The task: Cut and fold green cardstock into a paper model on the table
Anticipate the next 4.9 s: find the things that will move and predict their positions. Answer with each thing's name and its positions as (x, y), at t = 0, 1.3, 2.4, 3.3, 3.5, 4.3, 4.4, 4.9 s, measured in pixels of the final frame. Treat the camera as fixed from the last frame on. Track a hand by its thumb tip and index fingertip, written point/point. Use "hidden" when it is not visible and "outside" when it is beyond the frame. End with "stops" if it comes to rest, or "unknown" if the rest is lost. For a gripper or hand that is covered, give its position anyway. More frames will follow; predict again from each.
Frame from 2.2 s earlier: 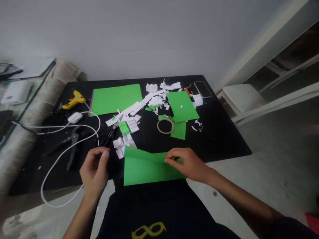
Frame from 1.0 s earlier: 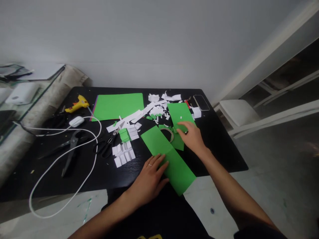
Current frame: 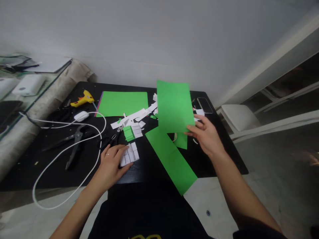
square green cardstock sheet: (175, 108) (139, 146) (130, 150) (130, 150) (130, 150) (130, 150) (130, 150) (128, 153)
white folded paper model piece: (130, 155) (129, 167) (122, 180) (123, 174) (121, 174) (122, 173) (122, 175) (118, 175)
green and white folded model piece: (133, 132) hidden (132, 128) (141, 153) (138, 166) (137, 169) (138, 170) (141, 167)
left hand: (130, 160)/(130, 147) (128, 175)/(131, 166) (120, 187)/(125, 174) (122, 182)/(125, 168) (123, 182)/(125, 168) (121, 184)/(125, 169) (120, 184)/(125, 170) (116, 180)/(123, 169)
right hand: (186, 125)/(191, 116) (142, 178)/(142, 173) (134, 133)/(131, 122) (144, 149)/(141, 137) (143, 165)/(139, 154) (139, 182)/(133, 168) (140, 183)/(134, 168) (143, 172)/(140, 168)

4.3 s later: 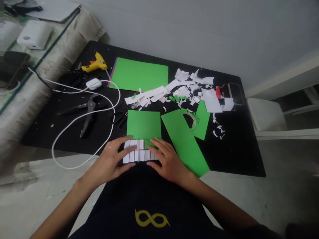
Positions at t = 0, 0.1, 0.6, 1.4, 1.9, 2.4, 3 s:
square green cardstock sheet: (144, 131) (144, 131) (141, 132) (147, 157) (150, 157) (151, 152) (153, 153)
white folded paper model piece: (134, 151) (134, 152) (131, 152) (133, 117) (134, 119) (134, 119) (136, 122)
green and white folded model piece: (150, 150) (150, 151) (157, 150) (166, 118) (168, 118) (172, 119) (171, 120)
left hand: (132, 160)/(137, 147) (131, 159)/(137, 148) (129, 156)/(136, 147) (137, 130)/(135, 136) (139, 131)/(129, 149) (137, 130)/(133, 144) (141, 132)/(136, 147)
right hand: (149, 161)/(145, 147) (150, 162)/(145, 148) (157, 154)/(155, 151) (164, 131)/(169, 125) (166, 126)/(171, 124) (168, 125)/(171, 123) (168, 129)/(173, 125)

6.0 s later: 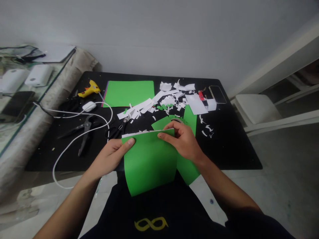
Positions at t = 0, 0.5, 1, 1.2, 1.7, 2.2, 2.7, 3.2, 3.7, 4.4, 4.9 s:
creased green cardstock sheet: (185, 165) (185, 165) (185, 165) (185, 165) (185, 165) (185, 165) (188, 146) (175, 147) (164, 144) (163, 138) (163, 175)
square green cardstock sheet: (150, 161) (150, 161) (151, 160) (151, 162) (140, 146) (138, 142) (141, 145) (142, 131) stops
white folded paper model piece: hidden (132, 134) (134, 133) (135, 132) (119, 143) (120, 122) (123, 125) stops
green and white folded model piece: (161, 130) (162, 130) (163, 130) (165, 129) (195, 130) (201, 130) stops
right hand: (157, 134)/(163, 134) (157, 134)/(163, 133) (156, 134)/(164, 133) (157, 133)/(163, 132) (193, 124)/(197, 123) (165, 155)/(171, 136) (179, 142)/(181, 129) (181, 138)/(172, 133) (176, 141)/(178, 130) (178, 143)/(180, 130) (172, 149)/(173, 147)

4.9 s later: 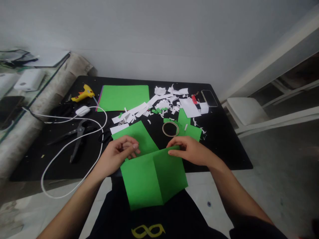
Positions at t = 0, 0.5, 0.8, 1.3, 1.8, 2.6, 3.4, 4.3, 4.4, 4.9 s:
creased green cardstock sheet: (156, 178) (155, 176) (155, 170) (154, 165) (152, 168) (154, 161) (157, 147) (151, 140) (152, 140) (154, 137)
left hand: (139, 145)/(139, 145) (152, 154)/(151, 154) (149, 153)/(146, 157) (136, 147)/(132, 151) (140, 136)/(138, 139) (140, 147)/(132, 135) (142, 143)/(141, 136) (161, 160)/(160, 145) (162, 160)/(160, 140) (155, 157)/(156, 137)
right hand: (166, 152)/(167, 150) (154, 156)/(156, 154) (153, 152)/(155, 154) (163, 146)/(165, 149) (156, 156)/(155, 149) (156, 158)/(153, 147) (157, 151)/(158, 141) (161, 139)/(155, 138) (164, 135)/(154, 136) (162, 137)/(154, 136)

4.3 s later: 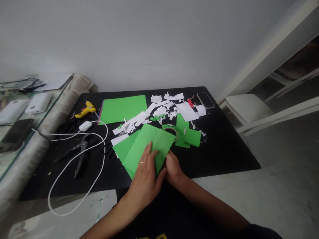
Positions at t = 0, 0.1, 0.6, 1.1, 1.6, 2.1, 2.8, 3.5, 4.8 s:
creased green cardstock sheet: (148, 149) (148, 149) (149, 146) (152, 168) (151, 168) (151, 169) (153, 167) (153, 173) (152, 170)
left hand: (162, 168)/(160, 153) (163, 168)/(159, 148) (156, 165)/(155, 145) (141, 147)/(142, 132) (141, 144)/(143, 137) (140, 146)/(142, 142) (140, 146)/(142, 141) (136, 145)/(139, 140) (135, 146)/(138, 142)
right hand: (160, 146)/(155, 146) (163, 143)/(154, 144) (160, 144)/(153, 144) (152, 156)/(155, 163) (149, 140)/(147, 139) (147, 143)/(146, 142) (147, 144)/(145, 143) (146, 140)/(146, 138) (145, 142)/(144, 137)

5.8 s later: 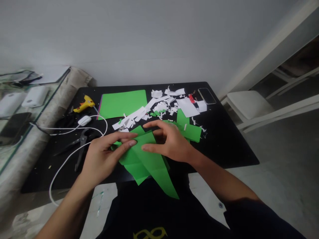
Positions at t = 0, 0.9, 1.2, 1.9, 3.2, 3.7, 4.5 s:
creased green cardstock sheet: (149, 159) (137, 148) (147, 143) (148, 149) (144, 158) (143, 157) (160, 159)
left hand: (134, 141)/(137, 137) (112, 127)/(111, 129) (111, 140)/(110, 146) (147, 134)/(151, 129) (142, 134)/(144, 136) (136, 132)/(136, 133) (142, 133)/(142, 134)
right hand: (142, 152)/(142, 129) (155, 153)/(157, 139) (167, 138)/(169, 129) (152, 139)/(152, 136) (150, 138)/(149, 133) (155, 140)/(156, 139) (159, 134)/(160, 131)

